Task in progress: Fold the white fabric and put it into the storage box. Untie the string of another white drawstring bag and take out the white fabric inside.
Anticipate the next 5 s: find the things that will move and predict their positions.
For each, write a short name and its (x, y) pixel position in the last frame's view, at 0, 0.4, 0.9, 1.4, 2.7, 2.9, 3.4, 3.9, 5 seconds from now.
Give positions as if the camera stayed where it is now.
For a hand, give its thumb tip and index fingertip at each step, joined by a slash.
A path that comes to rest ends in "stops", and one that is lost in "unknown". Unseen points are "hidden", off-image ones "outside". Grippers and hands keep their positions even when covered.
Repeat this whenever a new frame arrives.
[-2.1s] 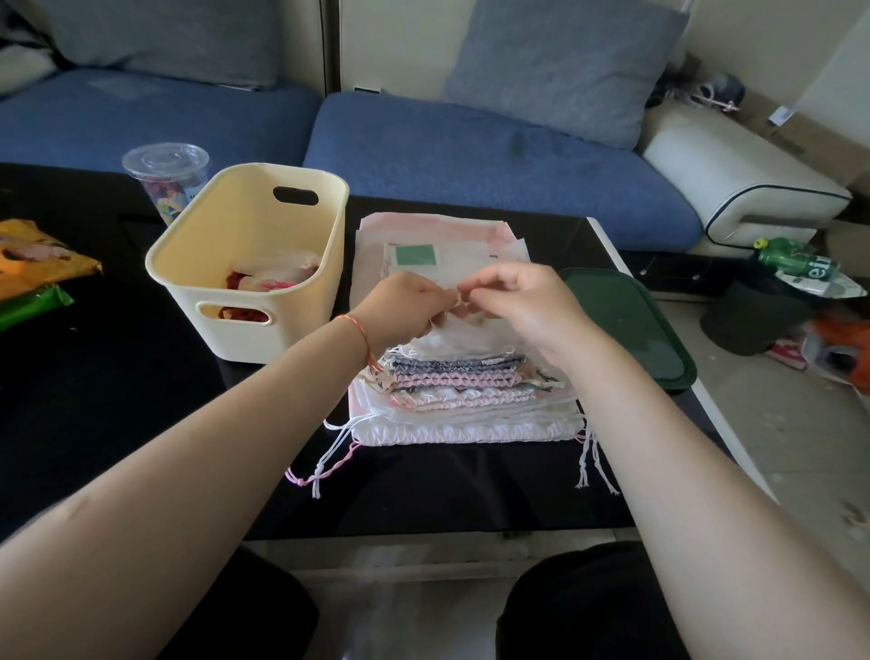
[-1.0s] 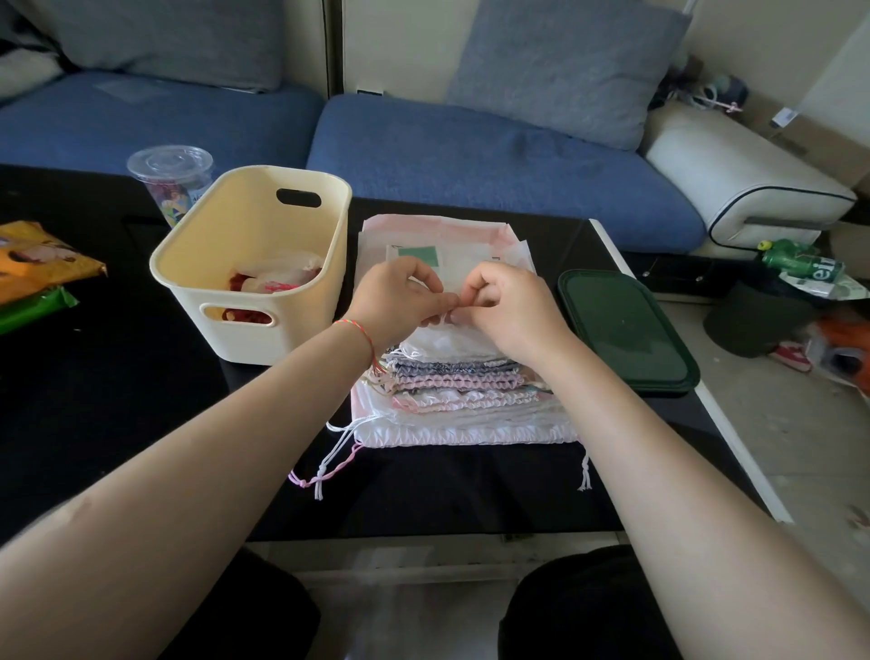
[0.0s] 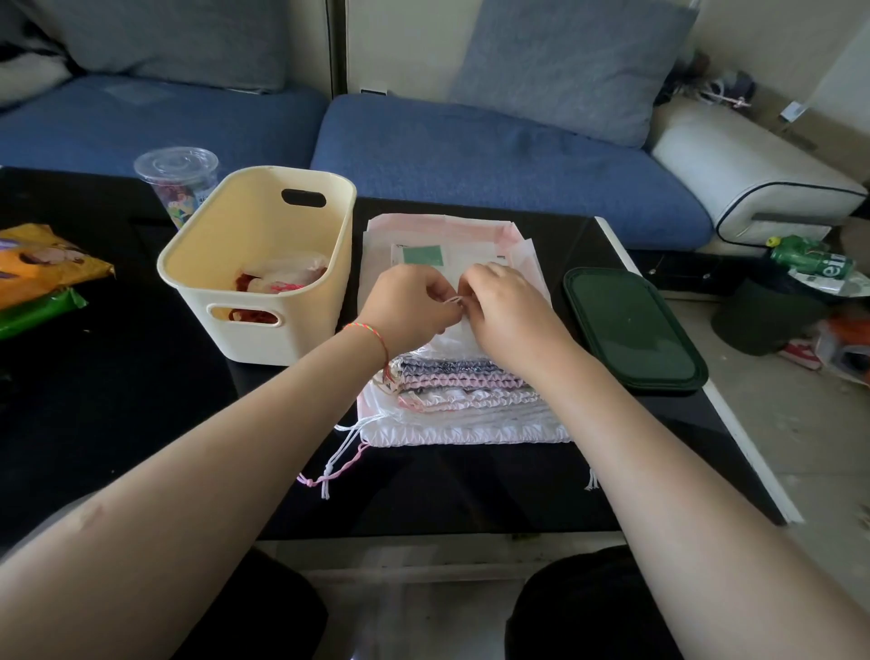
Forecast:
white drawstring bag: (455, 336) (463, 332) (461, 334) (455, 333) (472, 309) (474, 311) (478, 314) (472, 252) (307, 268)
left hand: (458, 305)/(453, 312) (459, 293)/(452, 281) (472, 291)/(459, 294) (456, 290)/(430, 315) (452, 293)/(436, 307) (444, 289)/(431, 303) (462, 336)/(456, 320) (431, 219)/(416, 239) (311, 269)/(312, 254)
right hand: (467, 294)/(466, 296) (472, 298)/(469, 306) (472, 296)/(465, 302) (473, 305)/(466, 302) (503, 289)/(497, 308) (506, 301)/(501, 314) (527, 322)/(494, 321) (484, 260)/(490, 247) (303, 242)/(332, 225)

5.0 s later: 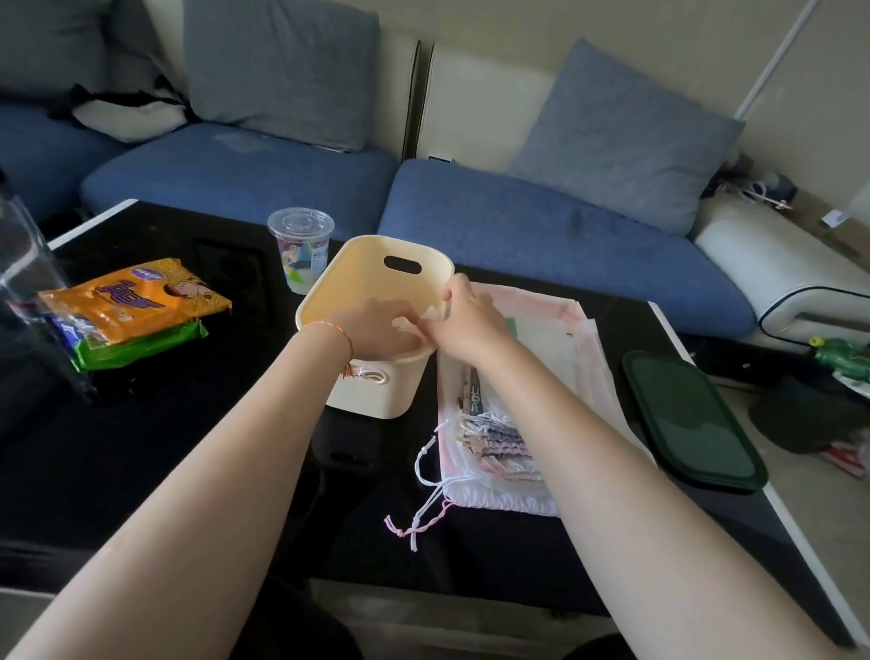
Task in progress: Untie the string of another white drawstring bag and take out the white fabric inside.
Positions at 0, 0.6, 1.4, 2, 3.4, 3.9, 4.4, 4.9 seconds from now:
white drawstring bag: (510, 403) (510, 403) (546, 393) (537, 393) (541, 380) (543, 378) (537, 371) (539, 373)
cream plastic storage box: (377, 321) (419, 321) stops
left hand: (422, 334)/(418, 319) (470, 349)/(458, 356) (560, 405)/(554, 391) (541, 395)/(543, 396) (558, 401)/(521, 405) (542, 354)/(543, 382) (528, 356)/(523, 374) (506, 390)/(509, 393)
right hand: (421, 312)/(444, 299) (475, 333)/(477, 338) (587, 379)/(572, 377) (605, 395)/(587, 381) (635, 391)/(620, 374) (623, 389)/(617, 398) (642, 392)/(627, 406) (619, 392)/(657, 408)

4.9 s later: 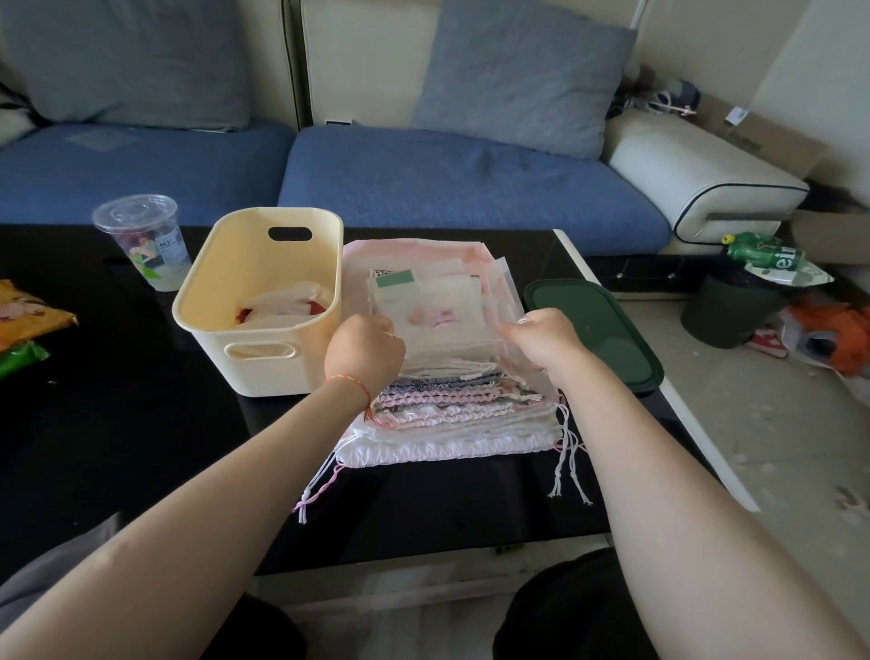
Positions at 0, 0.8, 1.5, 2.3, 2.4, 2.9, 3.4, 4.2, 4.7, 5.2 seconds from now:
white drawstring bag: (444, 323) (442, 336) (432, 338) (453, 341) (455, 343) (450, 338) (441, 347) stops
left hand: (380, 347)/(376, 348) (425, 308)/(403, 331) (421, 277)/(431, 297) (431, 338)/(435, 356) (433, 339)/(438, 355) (442, 363)/(441, 379) (441, 339)/(437, 361) (440, 339)/(444, 325) (424, 321)/(430, 319) (428, 330)/(437, 324)
right hand: (501, 324)/(532, 332) (450, 297)/(480, 318) (431, 304)/(432, 319) (463, 365)/(476, 357) (466, 382)/(475, 381) (456, 329)/(458, 347) (458, 327)/(445, 327) (448, 347)/(445, 352) (437, 332)/(441, 317) (438, 339)/(431, 330)

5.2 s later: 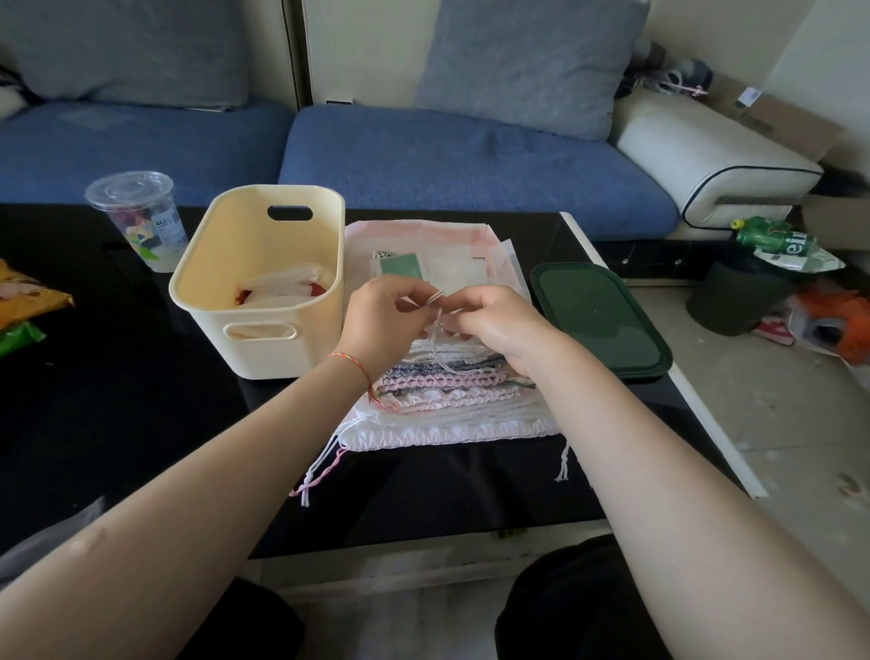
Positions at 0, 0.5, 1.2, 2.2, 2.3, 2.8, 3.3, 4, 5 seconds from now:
white drawstring bag: (442, 327) (456, 318) (440, 301) (450, 305) (450, 306) (449, 314) (454, 325) (441, 324) (437, 322)
left hand: (433, 311)/(443, 305) (431, 302)/(433, 316) (399, 295)/(399, 312) (436, 294)/(429, 312) (439, 295)/(437, 327) (429, 283)/(447, 294) (438, 318)/(447, 320) (427, 301)/(429, 325) (442, 303)/(429, 300)
right hand: (443, 321)/(436, 312) (479, 265)/(478, 269) (474, 294)/(471, 298) (455, 296)/(466, 292) (459, 296)/(471, 294) (440, 295)/(463, 317) (446, 292)/(463, 320) (435, 307)/(431, 305) (440, 323)/(448, 311)

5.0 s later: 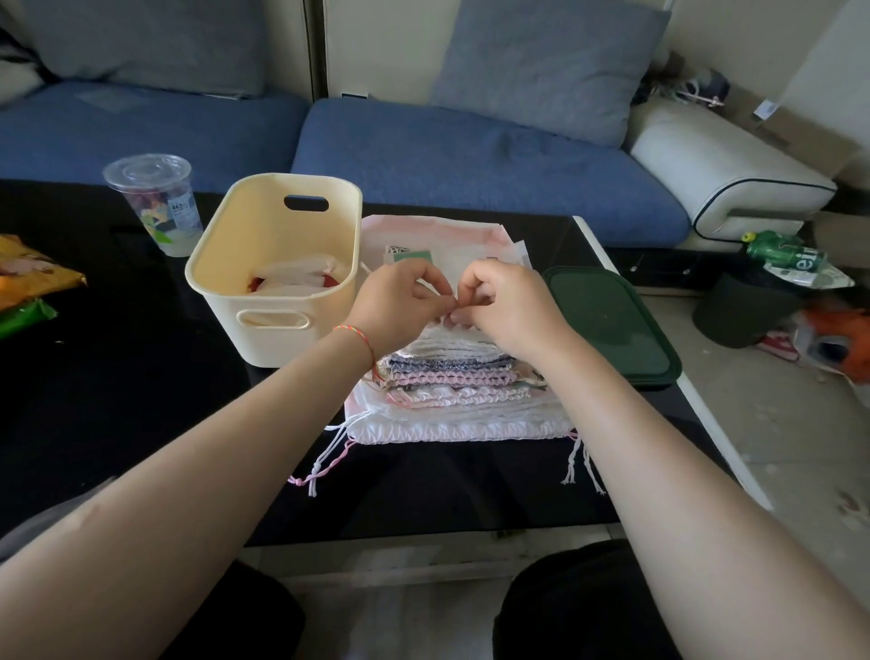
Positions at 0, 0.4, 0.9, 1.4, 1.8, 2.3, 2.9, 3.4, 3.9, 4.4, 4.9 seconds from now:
white drawstring bag: (453, 320) (456, 320) (455, 321) (462, 320) (463, 321) (462, 328) (461, 326) (465, 319) (470, 320) (466, 301) (470, 307)
left hand: (458, 301)/(445, 298) (459, 303)/(455, 300) (454, 300)/(441, 310) (451, 291)/(444, 278) (464, 294)/(451, 292) (458, 303)/(440, 302) (455, 295)/(437, 303) (448, 311)/(434, 312) (436, 340)/(432, 336) (445, 297)/(430, 314) (437, 309)/(436, 321)
right hand: (455, 321)/(464, 309) (453, 305)/(461, 297) (457, 296)/(454, 294) (464, 300)/(458, 310) (470, 298)/(464, 305) (462, 311)/(453, 308) (462, 310)/(454, 303) (484, 299)/(475, 292) (498, 291)/(487, 300) (453, 323)/(478, 279) (501, 303)/(494, 317)

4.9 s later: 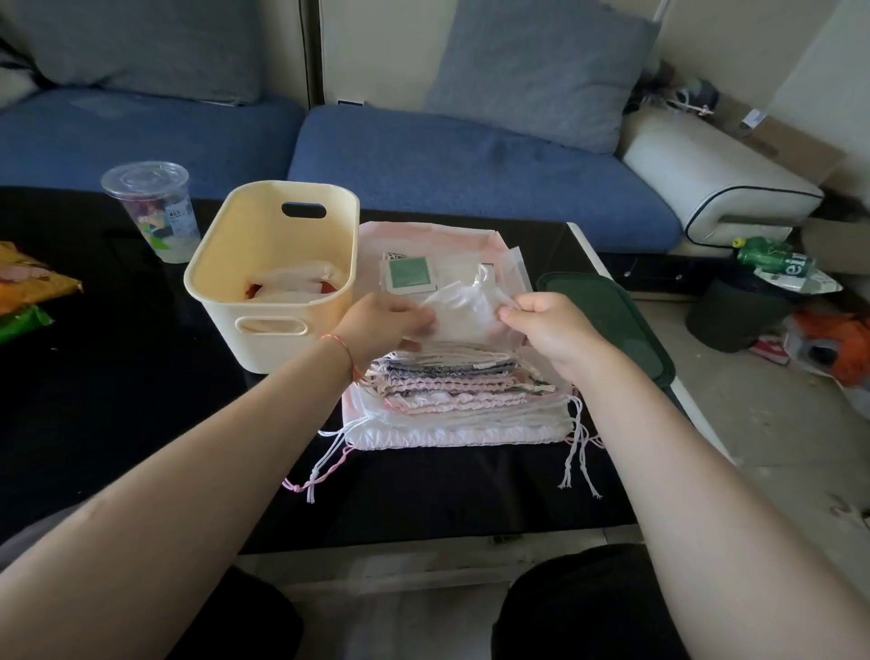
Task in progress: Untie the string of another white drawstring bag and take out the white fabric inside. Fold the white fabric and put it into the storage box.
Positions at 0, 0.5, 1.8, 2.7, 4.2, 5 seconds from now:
white drawstring bag: (466, 313) (456, 335) (476, 339) (328, 166) (288, 282) (288, 282)
left hand: (434, 314)/(433, 327) (422, 327)/(408, 320) (439, 326)/(419, 300) (214, 225)/(228, 213) (379, 242)/(394, 245) (429, 312)/(413, 326)
right hand: (497, 309)/(490, 323) (487, 338)/(500, 339) (472, 335)/(489, 323) (354, 182)/(358, 192) (452, 283)/(440, 299) (456, 309)/(477, 313)

